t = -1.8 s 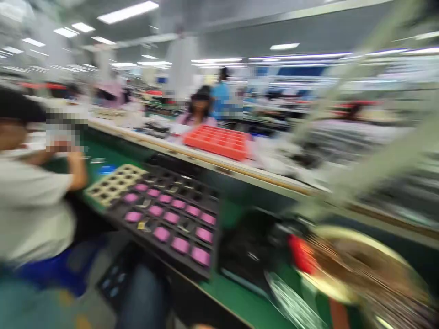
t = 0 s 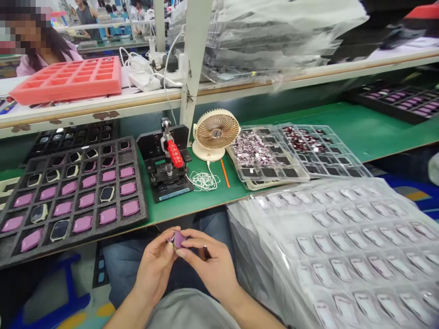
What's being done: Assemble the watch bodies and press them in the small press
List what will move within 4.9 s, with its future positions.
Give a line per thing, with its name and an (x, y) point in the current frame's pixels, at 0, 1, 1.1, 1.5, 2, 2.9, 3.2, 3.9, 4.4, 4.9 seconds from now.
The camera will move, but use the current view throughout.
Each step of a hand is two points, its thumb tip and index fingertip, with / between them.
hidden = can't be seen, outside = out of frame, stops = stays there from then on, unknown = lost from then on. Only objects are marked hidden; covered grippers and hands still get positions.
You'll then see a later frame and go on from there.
purple smartwatch body: (174, 241) (173, 242) (175, 243) (179, 246) (180, 249) (177, 193) (173, 193) (169, 193) hidden hidden
purple watch back cover: (180, 239) (175, 239) (176, 240) (180, 243) (180, 246) (178, 192) (174, 192) (170, 191) hidden hidden
assembled purple watch: hidden hidden hidden hidden hidden hidden (169, 177) (179, 182) (123, 175) hidden
red-handled press lever: (175, 154) (175, 154) (175, 154) (175, 154) (175, 154) (168, 144) (155, 98) stops
thin black pry tool: (206, 251) (187, 246) (193, 251) (193, 258) (193, 261) hidden hidden hidden hidden hidden
left hand: (171, 243)/(171, 231) (169, 239)/(165, 226) (170, 241)/(165, 225) (175, 246)/(174, 235) (177, 246)/(177, 238) (176, 193)/(181, 190) (170, 198)/(174, 189) (167, 199)/(170, 189) unknown
right hand: (181, 249)/(182, 245) (179, 249)/(181, 236) (179, 249)/(180, 243) (184, 253)/(179, 250) (184, 253)/(183, 254) (175, 161)/(157, 153) (187, 160)/(182, 157) (183, 185)/(175, 175) (132, 180)/(127, 171) (102, 158)/(108, 156)

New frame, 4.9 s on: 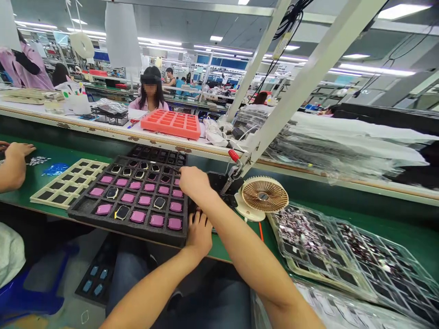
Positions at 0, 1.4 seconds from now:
left hand: (208, 228)/(214, 217) (118, 203)/(119, 198)
right hand: (182, 177)/(183, 176) (188, 212)/(185, 223)

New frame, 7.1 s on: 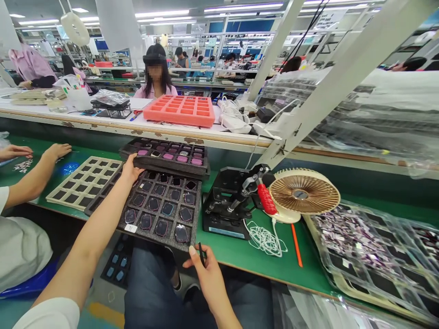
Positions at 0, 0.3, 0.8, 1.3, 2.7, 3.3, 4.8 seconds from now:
assembled purple watch: hidden hidden hidden hidden (186, 176) (200, 169) (200, 169)
black foam tray of purple watches: hidden (166, 153) (162, 153) (151, 163) (142, 198) (158, 189) (170, 187)
black foam tray of dark watch bodies: (159, 208) (157, 206) (153, 209) (150, 220) hidden hidden hidden
purple smartwatch body: hidden hidden hidden hidden (170, 174) (183, 169) (184, 165)
thin black pry tool: (202, 255) (202, 254) (200, 252) (204, 247) (211, 255) (219, 233) hidden
right hand: (192, 246)/(192, 247) (192, 246)/(193, 248) (192, 245)/(193, 247) (196, 243)/(195, 245) (205, 248)/(202, 233) (217, 242)/(211, 227) unknown

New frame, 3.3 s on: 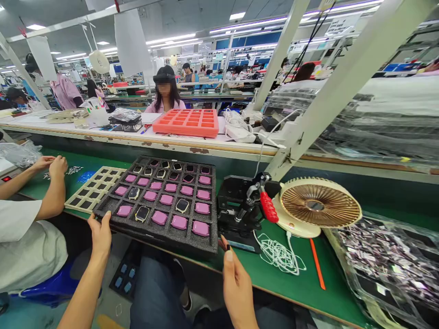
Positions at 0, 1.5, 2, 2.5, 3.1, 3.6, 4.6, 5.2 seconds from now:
black foam tray of purple watches: (163, 196) (173, 194) stops
purple smartwatch body: (189, 178) (190, 174) (185, 168) (215, 247) (224, 276) (219, 274) (227, 292) (231, 292)
thin black pry tool: (225, 243) hidden hidden hidden (256, 283) (239, 285) outside outside
left hand: (109, 212)/(98, 210) (197, 177)/(195, 173) (190, 164)/(191, 162) (210, 242)/(212, 229) (219, 283)/(216, 264) (218, 280)/(214, 258) (234, 292)/(231, 281) (235, 293)/(229, 279)

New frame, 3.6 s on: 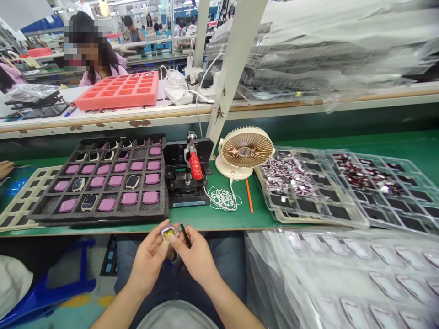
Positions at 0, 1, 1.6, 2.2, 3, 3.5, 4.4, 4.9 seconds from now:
purple smartwatch body: (169, 234) (177, 245) (175, 246) (176, 244) (183, 247) (188, 255) (183, 257) (176, 249)
thin black pry tool: (185, 236) (229, 262) (213, 273) (211, 282) (244, 220) (345, 283) (295, 194) (284, 193)
left hand: (167, 240)/(166, 222) (180, 243)/(182, 235) (179, 244)/(180, 234) (181, 241)/(180, 228) (185, 245)/(187, 238) (192, 254)/(194, 244) (181, 257)/(185, 247) (174, 249)/(180, 230)
right hand: (170, 234)/(181, 245) (206, 246)/(201, 237) (193, 258)/(184, 249) (194, 261)/(187, 252) (233, 211)/(232, 207) (317, 249)/(300, 254) (284, 200)/(291, 201) (283, 199)/(288, 200)

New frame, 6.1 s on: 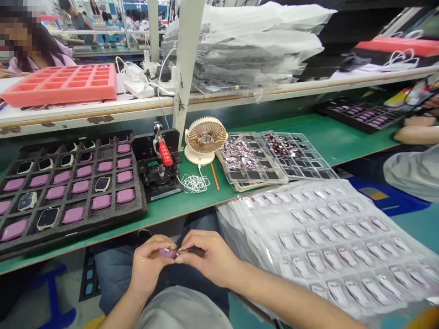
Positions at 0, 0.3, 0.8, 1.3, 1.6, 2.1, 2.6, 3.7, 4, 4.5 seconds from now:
purple smartwatch body: (168, 253) (173, 264) (195, 244) (195, 248) (194, 248) (178, 246) (171, 242) (167, 239) (170, 243) (173, 240)
purple watch back cover: hidden hidden hidden hidden (290, 238) (188, 241) (185, 237) (169, 236) (171, 240) (173, 238)
thin black pry tool: (190, 250) (190, 247) (280, 231) (299, 237) (302, 237) (207, 240) (206, 250) (178, 261) (184, 253) (180, 225)
left hand: (175, 257)/(169, 246) (181, 266)/(177, 259) (197, 238)/(197, 229) (198, 243)/(200, 238) (198, 244)/(202, 241) (182, 241)/(188, 239) (165, 234)/(174, 227) (164, 239)/(163, 227) (163, 240)/(161, 230) (170, 241)/(173, 230)
right hand: (175, 260)/(179, 255) (180, 281)/(173, 256) (274, 236)/(273, 240) (292, 242)/(298, 243) (282, 235)/(283, 235) (193, 240)/(191, 248) (187, 247)/(187, 236) (179, 249)/(171, 237) (172, 250)/(171, 252) (177, 219)/(182, 238)

